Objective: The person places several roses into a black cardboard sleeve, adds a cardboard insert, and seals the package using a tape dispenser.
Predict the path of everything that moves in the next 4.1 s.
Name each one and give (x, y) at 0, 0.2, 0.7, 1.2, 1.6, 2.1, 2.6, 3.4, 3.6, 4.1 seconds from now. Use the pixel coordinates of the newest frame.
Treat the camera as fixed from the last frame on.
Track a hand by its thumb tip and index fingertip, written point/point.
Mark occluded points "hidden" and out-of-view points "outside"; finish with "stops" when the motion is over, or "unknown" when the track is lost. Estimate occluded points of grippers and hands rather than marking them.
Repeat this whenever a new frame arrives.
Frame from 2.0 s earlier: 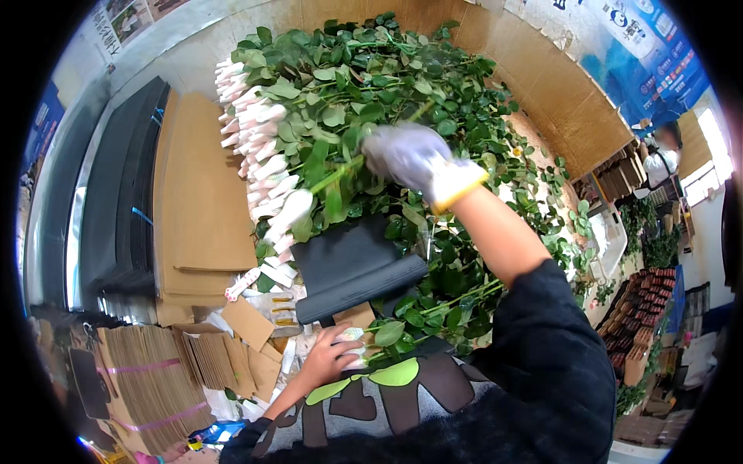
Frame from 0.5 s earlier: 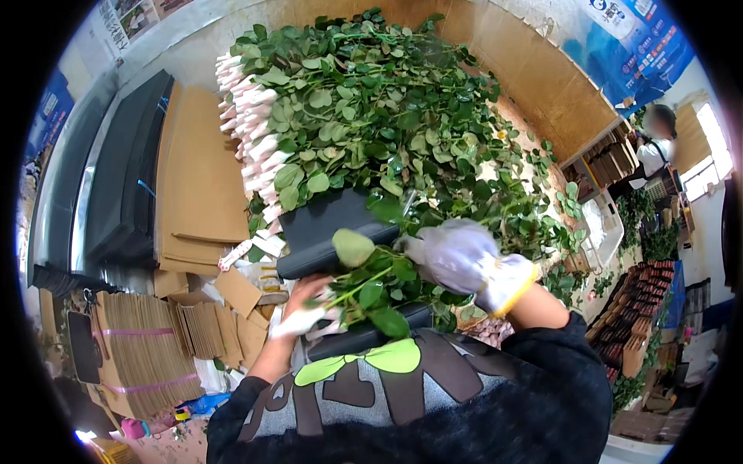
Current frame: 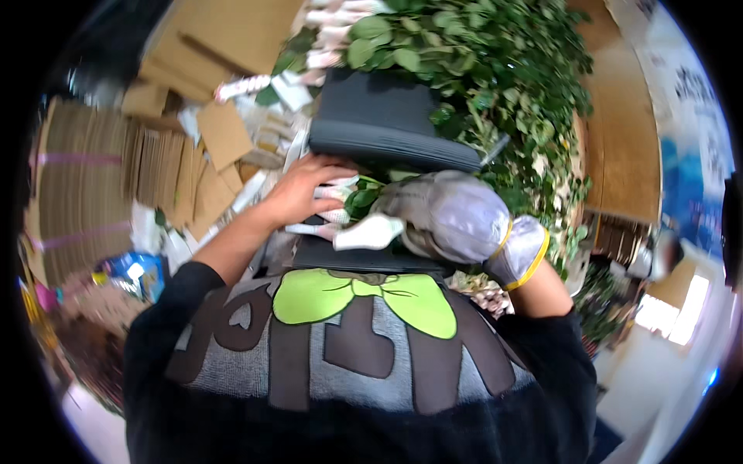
long-stemmed pink rose: (424, 230) (399, 231) stops
long-stemmed pink rose: hidden hidden (376, 174) (376, 174) (376, 174) (410, 173) (449, 186) hidden hidden hidden
white mesh bud sleeves: (337, 195) (337, 194) (246, 196) (250, 200) hidden hidden hidden hidden hidden hidden
white mesh bud sleeve: (367, 233) (339, 231) (342, 229) (348, 227) (265, 229) hidden hidden hidden hidden hidden
left hand: (331, 209)/(348, 172) (337, 198)/(334, 161) (255, 185)/(245, 177) (323, 225)/(321, 209) (284, 210)/(286, 176) (334, 216)/(355, 185) (316, 209)/(341, 179) (323, 211)/(344, 184) (324, 217)/(342, 188) (324, 226)/(344, 197)
right hand: (405, 217)/(405, 218) (389, 221)/(381, 217) (361, 207)/(352, 200) (352, 206)/(337, 196) (350, 206)/(333, 192) (417, 186)/(408, 166) (460, 255)/(463, 241) (539, 255)/(541, 241) (519, 121)/(520, 111) outside

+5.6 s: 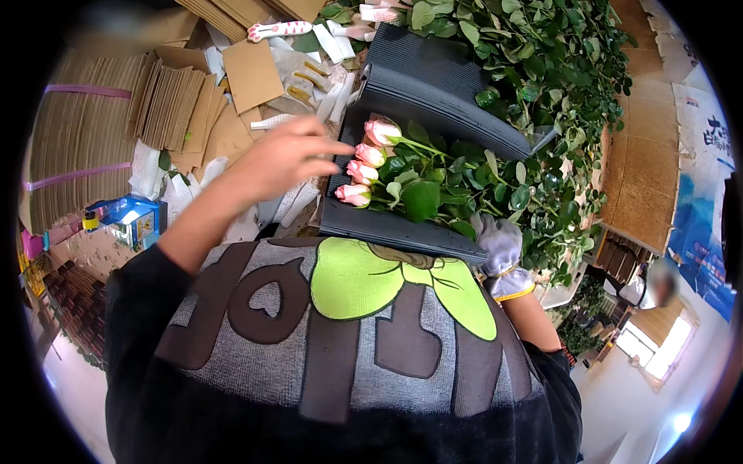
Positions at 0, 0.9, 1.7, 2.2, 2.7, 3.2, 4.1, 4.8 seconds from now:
long-stemmed pink rose: (459, 160) (459, 160) (419, 148) (431, 148) (441, 146) (438, 157) (436, 149) (450, 147)
left hand: (316, 178)/(338, 150) (350, 196)/(361, 175) (342, 206)/(365, 177) (353, 196)/(366, 171) (339, 156)/(339, 150) (369, 194)/(376, 162) (355, 175)/(374, 148) (310, 152)/(313, 138)
right hand: (485, 229)/(478, 214) (402, 213)/(399, 206) (405, 169)/(409, 160) (403, 153)/(408, 152) (413, 154)/(412, 142) (418, 163)/(419, 149) (426, 151)/(414, 130) (550, 124)/(558, 105)

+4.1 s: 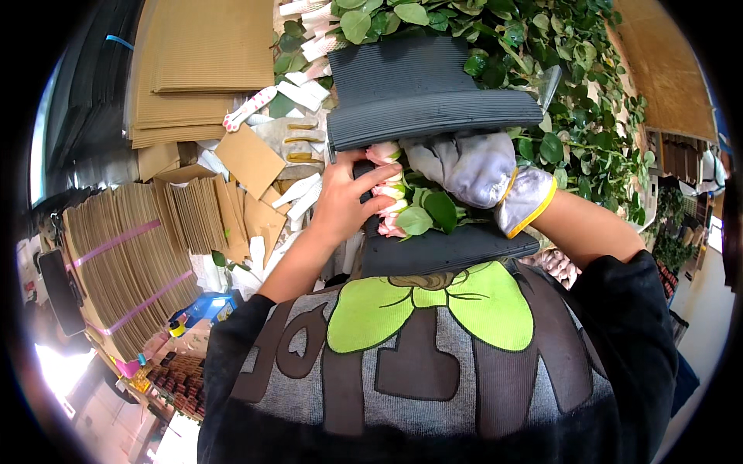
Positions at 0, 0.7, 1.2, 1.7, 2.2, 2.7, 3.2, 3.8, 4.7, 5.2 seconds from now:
black corrugated sheet: (412, 88) (412, 88) (501, 4) (448, 186) (413, 187) (456, 156) stops
small brown cardboard insert: (248, 160) (248, 160) (248, 160) (248, 160) (248, 160) (198, 188) (405, 179) (394, 175) stops
long-stemmed pink rose: hidden hidden hidden hidden hidden hidden hidden hidden (510, 49) (494, 220)
left hand: (389, 203)/(393, 171) (336, 204)/(332, 189) (340, 189)/(335, 172) (375, 251)/(395, 225) (382, 252)/(383, 218) (381, 240)/(388, 221) (370, 248)/(379, 227) (391, 233)/(412, 176) (380, 227)/(386, 216) (386, 246)/(400, 221)
right hand: (441, 153)/(419, 139) (546, 69)/(542, 41) (552, 26)/outside (424, 219)/(383, 193) (428, 255)/(433, 227) (249, 197)/(253, 182) (428, 199)/(452, 192) (436, 212)/(441, 197) (556, 44)/(540, 16) (538, 78)/(527, 73)

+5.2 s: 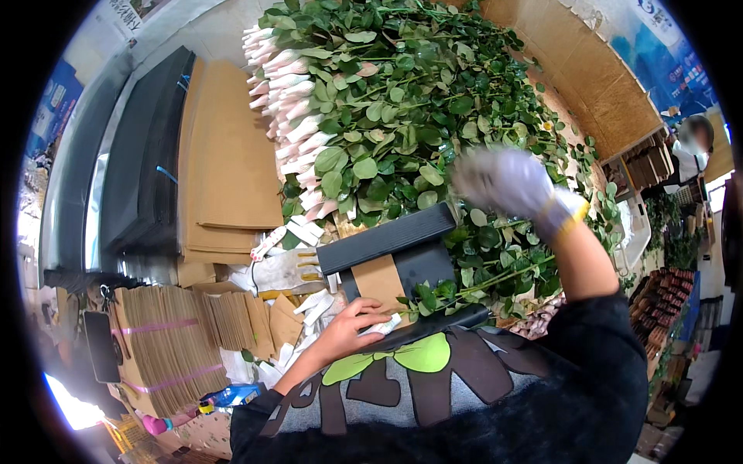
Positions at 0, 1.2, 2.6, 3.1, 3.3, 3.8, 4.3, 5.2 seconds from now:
long-stemmed pink rose: hidden hidden (394, 124) (411, 117) (374, 136) (435, 260) (442, 199) hidden
left hand: (381, 339)/(389, 319) (380, 336)/(387, 321) (377, 326)/(386, 302) (372, 324)/(372, 295) (369, 316)/(370, 287) (381, 314)/(380, 287) (366, 315)/(365, 286) (371, 323)/(371, 293)
right hand: (469, 189)/(462, 187) (480, 189)/(465, 176) (432, 128)/(429, 123) (425, 119)/(406, 107) (401, 132)/(383, 108) (461, 261)/(458, 247) (447, 201)/(442, 193) (388, 128)/(380, 117)

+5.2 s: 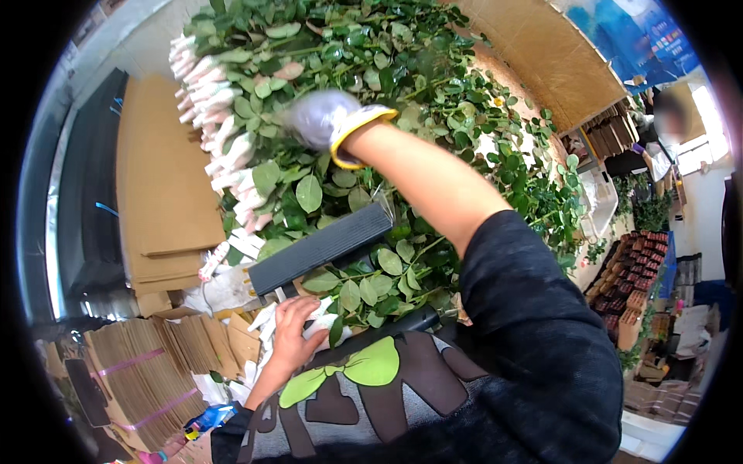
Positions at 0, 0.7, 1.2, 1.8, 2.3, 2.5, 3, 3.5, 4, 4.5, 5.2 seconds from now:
long-stemmed pink rose: (308, 125) (352, 269) (370, 256) (334, 275) (334, 275) (334, 275) (334, 275) (334, 275) (346, 275) (353, 267) (360, 274)
white mesh bud sleeves: hidden hidden (315, 288) (312, 295) (309, 301) (259, 297) (267, 327) hidden hidden hidden hidden
left hand: (325, 333)/(318, 305) (330, 324)/(320, 300) (332, 322)/(322, 296) (308, 302)/(290, 281) (293, 291)/(296, 291) (234, 304)/(245, 302) (266, 346)/(259, 342) (307, 350)/(294, 319) (340, 341)/(335, 313) (339, 335)/(335, 314) (332, 325)/(326, 304)
right hand: (309, 129)/(301, 118) (383, 242)/(353, 236) (397, 254)/(371, 246) (359, 311)/(313, 276) (359, 305)/(327, 277) (352, 313)/(321, 280) (346, 292)/(323, 264) (355, 307)/(321, 278) (354, 312)/(357, 303) (365, 268)/(364, 252) (345, 283)/(340, 276)

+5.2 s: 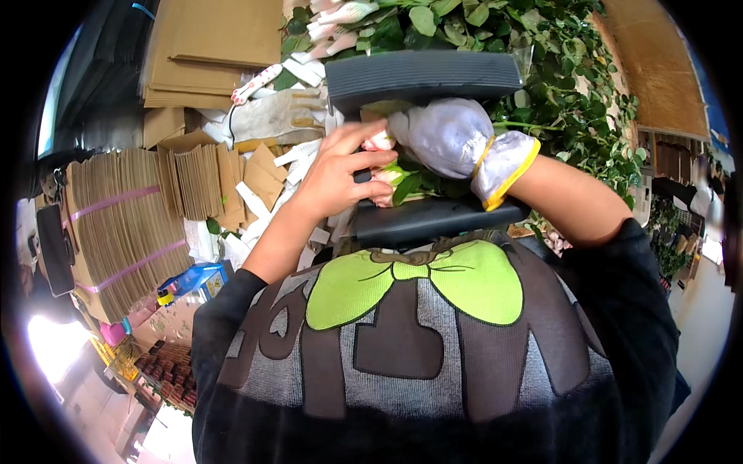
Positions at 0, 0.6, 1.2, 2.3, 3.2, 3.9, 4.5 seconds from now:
long-stemmed pink rose: (441, 137) (455, 146) (450, 142) hidden hidden hidden hidden
long-stemmed pink rose: hidden (426, 14) (433, 1) (458, 142) (446, 149) (438, 135) (430, 133)
white mesh bud sleeve: hidden hidden hidden (390, 145) (383, 149) (220, 155) (220, 155)
left hand: (383, 185)/(388, 158) (373, 178)/(383, 143) (377, 176)/(388, 143) (363, 140)/(378, 132) (369, 158)/(380, 134) (392, 188)/(387, 148) (387, 180)/(379, 144)
right hand: (419, 141)/(414, 132) (491, 153)/(506, 154) (393, 16)/(393, 13) (434, 153)/(431, 140) (445, 133)/(409, 111) (431, 178)/(426, 173) (407, 145)/(398, 120)

